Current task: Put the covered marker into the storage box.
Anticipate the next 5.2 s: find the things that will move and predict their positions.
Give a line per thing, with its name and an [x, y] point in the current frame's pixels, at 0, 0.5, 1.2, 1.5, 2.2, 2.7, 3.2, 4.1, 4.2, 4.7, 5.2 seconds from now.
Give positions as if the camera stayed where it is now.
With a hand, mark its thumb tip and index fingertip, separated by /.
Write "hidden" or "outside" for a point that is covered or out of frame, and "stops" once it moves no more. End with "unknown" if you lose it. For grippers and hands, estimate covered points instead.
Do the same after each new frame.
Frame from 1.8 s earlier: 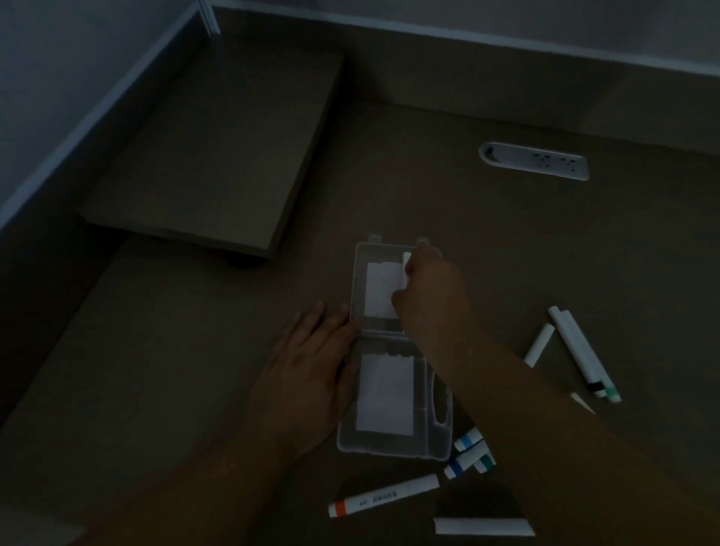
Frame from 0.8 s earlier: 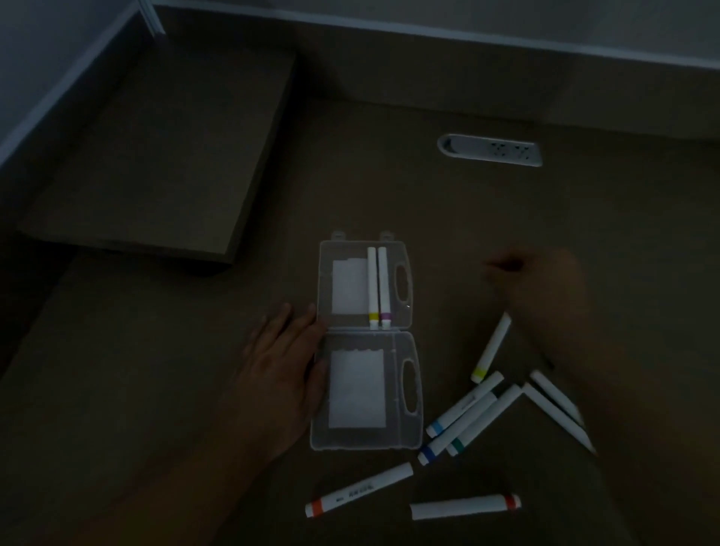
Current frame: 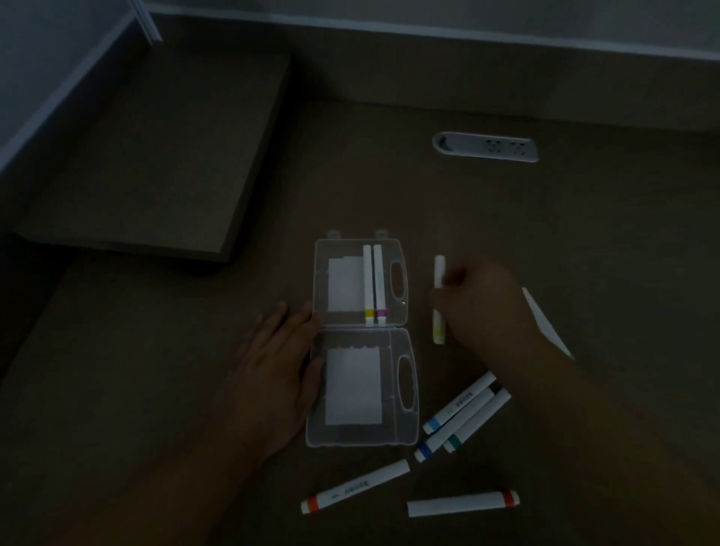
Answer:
white marker with lime band: [439, 299] [356, 286] stops
white marker with light green band: [543, 326] [543, 326] [543, 326] [549, 328] [561, 331] [400, 271] [342, 284] stops
white marker with black band: [549, 328] [549, 328] [549, 328] [549, 328] [549, 328] [549, 328] [549, 328] [549, 328] [549, 328] [530, 326] [350, 281]
right hand: [435, 292]/[440, 284] [358, 275]/[362, 264] [349, 273]/[356, 269] [481, 271]/[478, 270] [546, 319]/[555, 314] [392, 261]/[395, 261] [333, 273]/[347, 261] [501, 267]/[504, 271] [539, 281]/[541, 284] [518, 323]/[528, 313] [344, 272]/[354, 267]

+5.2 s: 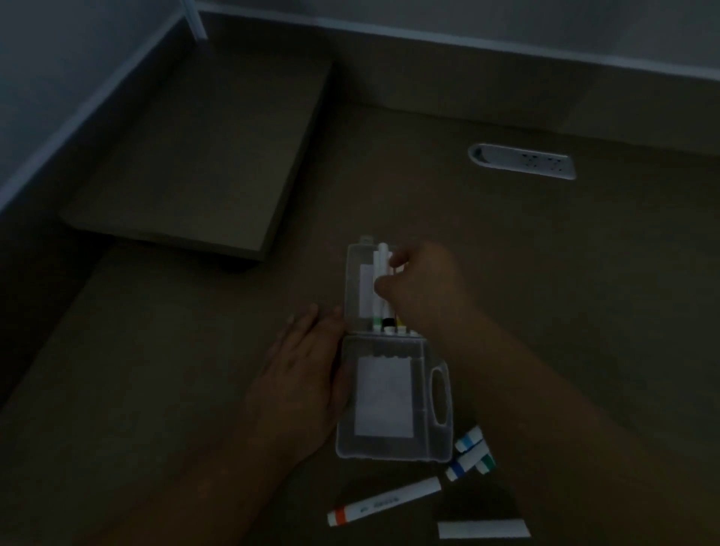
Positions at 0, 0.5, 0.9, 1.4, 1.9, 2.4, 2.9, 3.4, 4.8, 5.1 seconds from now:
white marker with black band: [386, 288] [366, 291] stops
all-white marker: [606, 432] [606, 432] [606, 432] [606, 432] [606, 432] [609, 423] [478, 319] [380, 283] [395, 285] [386, 282]
left hand: [357, 357]/[349, 307] [352, 356]/[344, 305] [352, 357]/[349, 308] [351, 360]/[345, 311] [344, 363]/[353, 317] [339, 367]/[345, 320] [357, 363]/[348, 314] [356, 362]/[350, 310] [352, 355]/[349, 308] [353, 361]/[350, 307]
right hand: [380, 278]/[390, 273] [363, 267]/[372, 269] [360, 283]/[373, 267] [406, 289]/[411, 285] [606, 408]/[608, 397] [597, 418]/[598, 406] [476, 309]/[474, 312] [380, 274]/[373, 276] [386, 284]/[387, 279] [378, 271]/[383, 274]

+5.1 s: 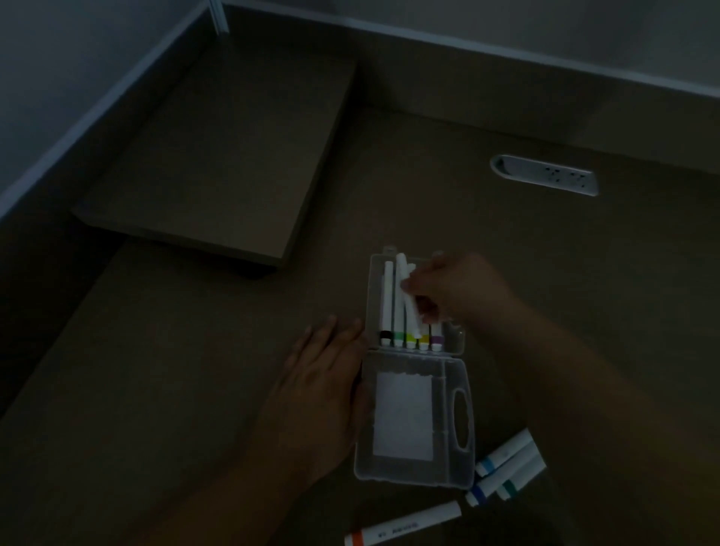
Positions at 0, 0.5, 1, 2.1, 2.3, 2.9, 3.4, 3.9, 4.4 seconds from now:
all-white marker: [409, 295] [379, 298] stops
white marker with brown band: [616, 471] [616, 471] [616, 471] [616, 471] [616, 471] [625, 476] [447, 412] [441, 414] [441, 419]
right hand: [403, 284]/[408, 287] [383, 269]/[385, 285] [366, 288]/[385, 278] [560, 402]/[565, 402] [614, 442]/[623, 445] [625, 484]/[632, 484] [442, 409]/[447, 412] [442, 405]/[453, 407] [471, 411]/[478, 415]

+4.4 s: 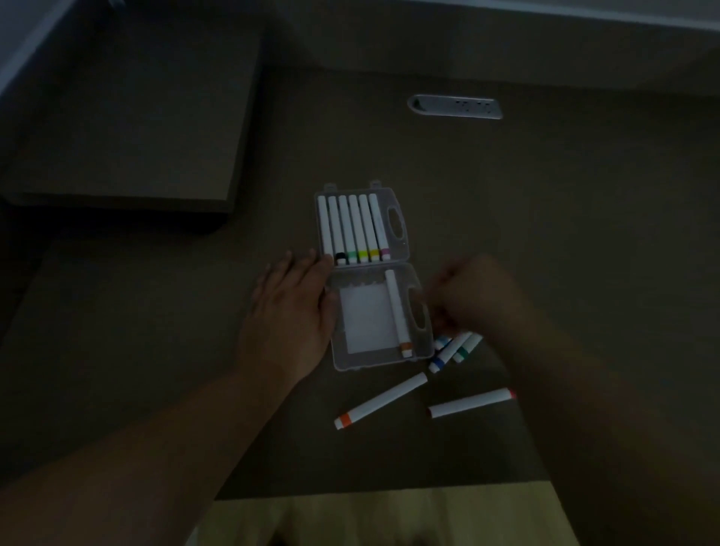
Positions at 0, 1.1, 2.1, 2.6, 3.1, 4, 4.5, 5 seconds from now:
white marker with teal band: [469, 344] [400, 314] [387, 317] stops
white marker with dark blue band: [453, 349] [453, 349] [453, 349] [473, 349] [408, 313] [375, 318] stops
white marker with light blue band: [456, 321] [456, 321] [456, 321] [456, 321] hidden hidden [452, 314] [404, 313]
right hand: [422, 300]/[429, 302] [391, 295]/[402, 300] [433, 284]/[439, 291] [465, 337]/[478, 348] [394, 296]/[408, 300] [365, 307]/[380, 307] [446, 305]/[462, 315] [401, 300]/[411, 307]

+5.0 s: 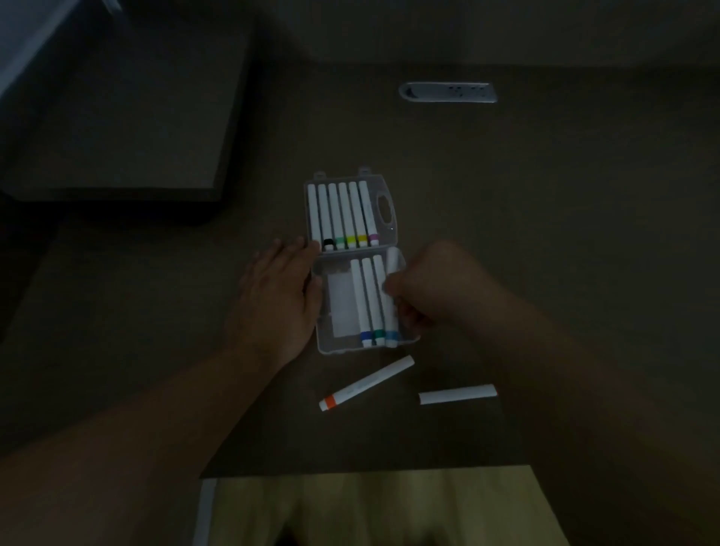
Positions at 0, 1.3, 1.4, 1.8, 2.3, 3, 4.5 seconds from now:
white marker with light blue band: [391, 297] [348, 305] stops
white marker with orange band: [366, 383] [366, 383] [366, 383] [386, 393] [458, 318] [340, 307] [340, 305]
white marker with red band: [468, 393] [468, 393] [468, 393] [468, 393] [468, 393] [468, 393] [508, 368]
right hand: [385, 282]/[395, 289] [346, 309]/[357, 299] [350, 344]/[363, 333] [387, 385]/[390, 372] [454, 306]/[460, 302] [329, 290]/[339, 282] [491, 359]/[505, 354]

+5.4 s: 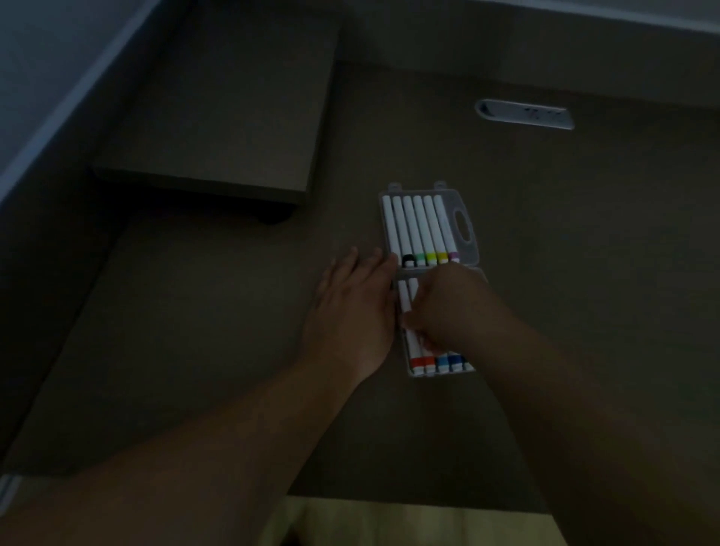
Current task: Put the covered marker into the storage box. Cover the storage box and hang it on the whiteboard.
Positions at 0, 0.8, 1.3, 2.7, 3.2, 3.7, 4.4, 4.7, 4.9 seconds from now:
clear plastic marker case: [436, 276] [436, 276] [435, 277] [452, 307] [462, 282] [467, 301] [467, 349] [465, 352] [465, 355]
white marker with yellow band: [435, 229] [435, 229] [435, 229] [456, 262] hidden hidden hidden hidden hidden
white marker with lime band: [424, 230] [424, 230] [424, 230] [445, 261] hidden hidden hidden hidden hidden
white marker with light green band: [414, 230] [414, 230] [414, 230] [433, 261] hidden hidden hidden hidden hidden
white marker with black band: [403, 231] [403, 231] [403, 231] [421, 259] hidden hidden hidden hidden hidden
all-white marker: [391, 231] [391, 231] [391, 231] [408, 259] hidden hidden hidden hidden hidden
white marker with brown band: [465, 320] [465, 320] [465, 320] [488, 357] hidden hidden [507, 358] [505, 360] [504, 363]
white marker with teal band: [455, 324] [455, 324] [455, 324] [472, 356] hidden hidden [489, 355] [487, 358] [486, 361]
white marker with dark blue band: [442, 324] [442, 324] [442, 324] [457, 356] hidden hidden [474, 354] [472, 357] [471, 359]
white marker with light blue band: [431, 325] [431, 325] [431, 325] [440, 356] hidden hidden [457, 352] stops
white marker with orange band: [422, 325] [422, 325] [422, 325] [426, 355] hidden hidden [445, 353] stops
white marker with red band: [411, 328] [409, 329] [409, 329] [413, 356] hidden hidden [432, 353] stops
left hand: [397, 285]/[393, 247] [401, 287]/[393, 250] [396, 293]/[401, 251] [420, 202]/[431, 201] [423, 218]/[451, 239] [438, 247]/[466, 259] [446, 310]/[457, 291] stops
right hand: [398, 315]/[419, 309] [483, 283]/[485, 283] [500, 376]/[484, 328] [531, 412]/[514, 359] [532, 283]/[542, 255] [541, 280]/[519, 281] [532, 316]/[534, 276] [529, 321]/[528, 280] [529, 323]/[521, 297]

